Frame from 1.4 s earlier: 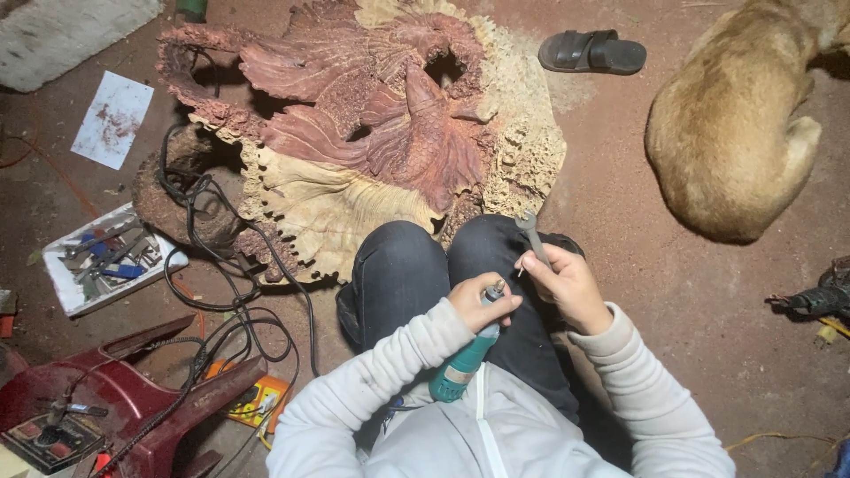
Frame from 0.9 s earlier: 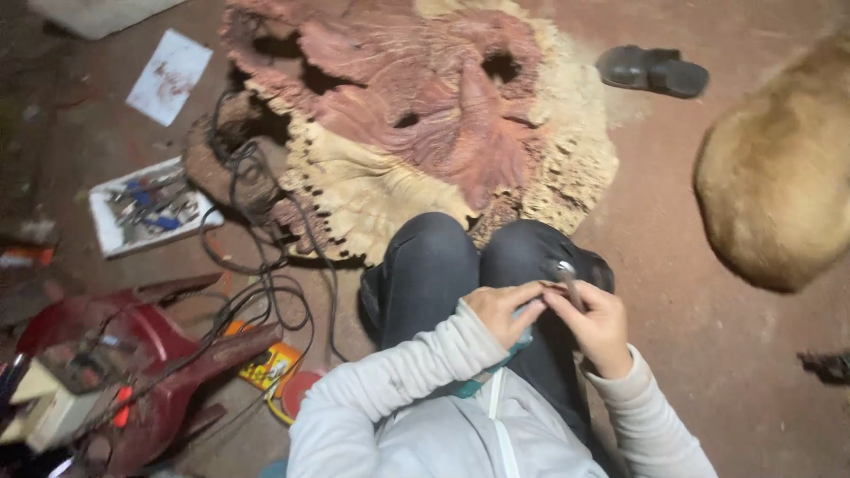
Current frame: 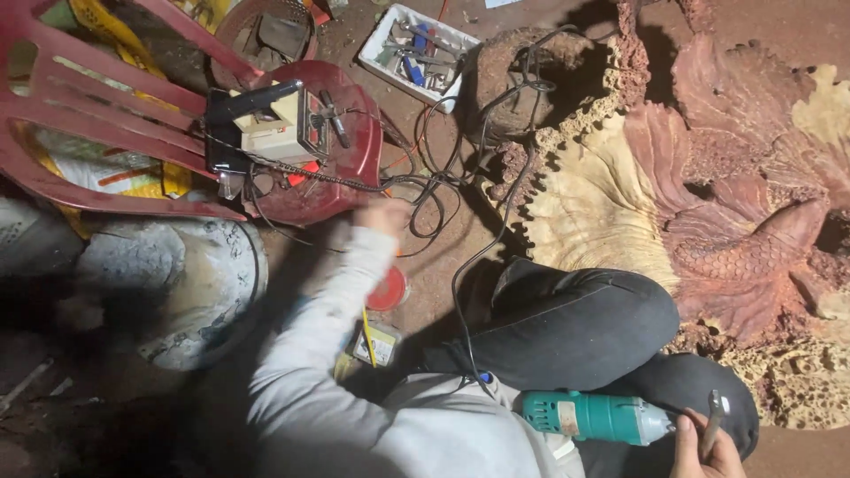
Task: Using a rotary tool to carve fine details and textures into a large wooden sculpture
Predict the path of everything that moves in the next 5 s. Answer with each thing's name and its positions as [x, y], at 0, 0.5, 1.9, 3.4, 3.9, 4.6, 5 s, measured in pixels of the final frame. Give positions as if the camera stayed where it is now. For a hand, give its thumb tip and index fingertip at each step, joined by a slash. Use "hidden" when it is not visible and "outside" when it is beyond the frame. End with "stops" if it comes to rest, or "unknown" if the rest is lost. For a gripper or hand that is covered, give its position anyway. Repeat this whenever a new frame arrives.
teal rotary tool: [595, 417] [596, 413] [598, 422] [610, 429] [603, 424] stops
silver combination wrench: [711, 425] [717, 423] outside [750, 459] [733, 442] [724, 468] [720, 457]
small carving bit: hidden hidden hidden [703, 443] [693, 430] [694, 423] [686, 423]
left hand: [407, 215]/[410, 211] [313, 191]/[307, 183] [654, 438]/[641, 414] [657, 444]/[650, 435] [655, 435]/[648, 427] [645, 429]/[643, 423] [652, 433]/[645, 428]
right hand: [685, 423]/[691, 417] [690, 423]/[696, 417] [759, 471]/[775, 465] [717, 444]/[711, 447] [711, 438]/[702, 431] [689, 433]/[681, 412] [676, 428]/[679, 418]

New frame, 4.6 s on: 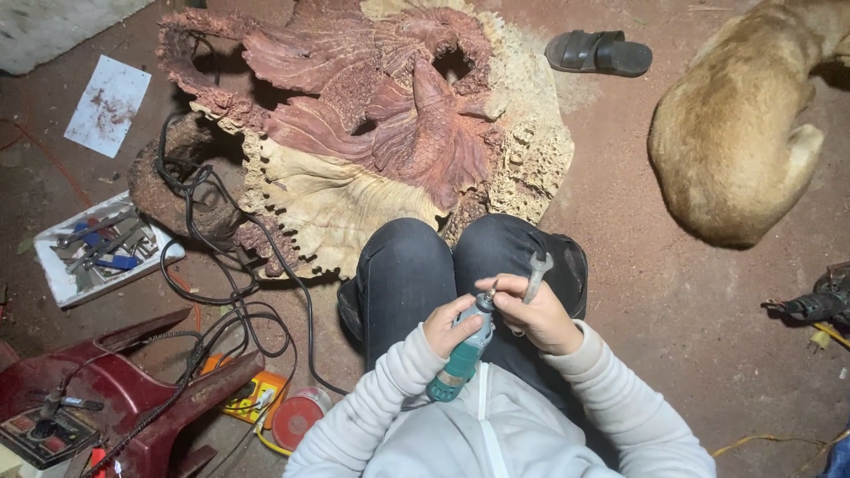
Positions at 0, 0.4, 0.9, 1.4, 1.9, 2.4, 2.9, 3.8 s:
silver combination wrench: [531, 289] [525, 284] [526, 280] [527, 283] [510, 293] [511, 299] [510, 303] [488, 338]
small carving bit: [494, 285] [493, 289] [497, 293] [486, 288] [476, 283] [493, 283] [497, 288] [485, 279]
right hand: [498, 296]/[485, 286] [492, 300]/[488, 291] [488, 300]/[493, 292] [492, 292]/[487, 293] [523, 291]/[497, 291] [515, 300]/[500, 297] [514, 308]/[500, 302] [474, 444]/[480, 425]

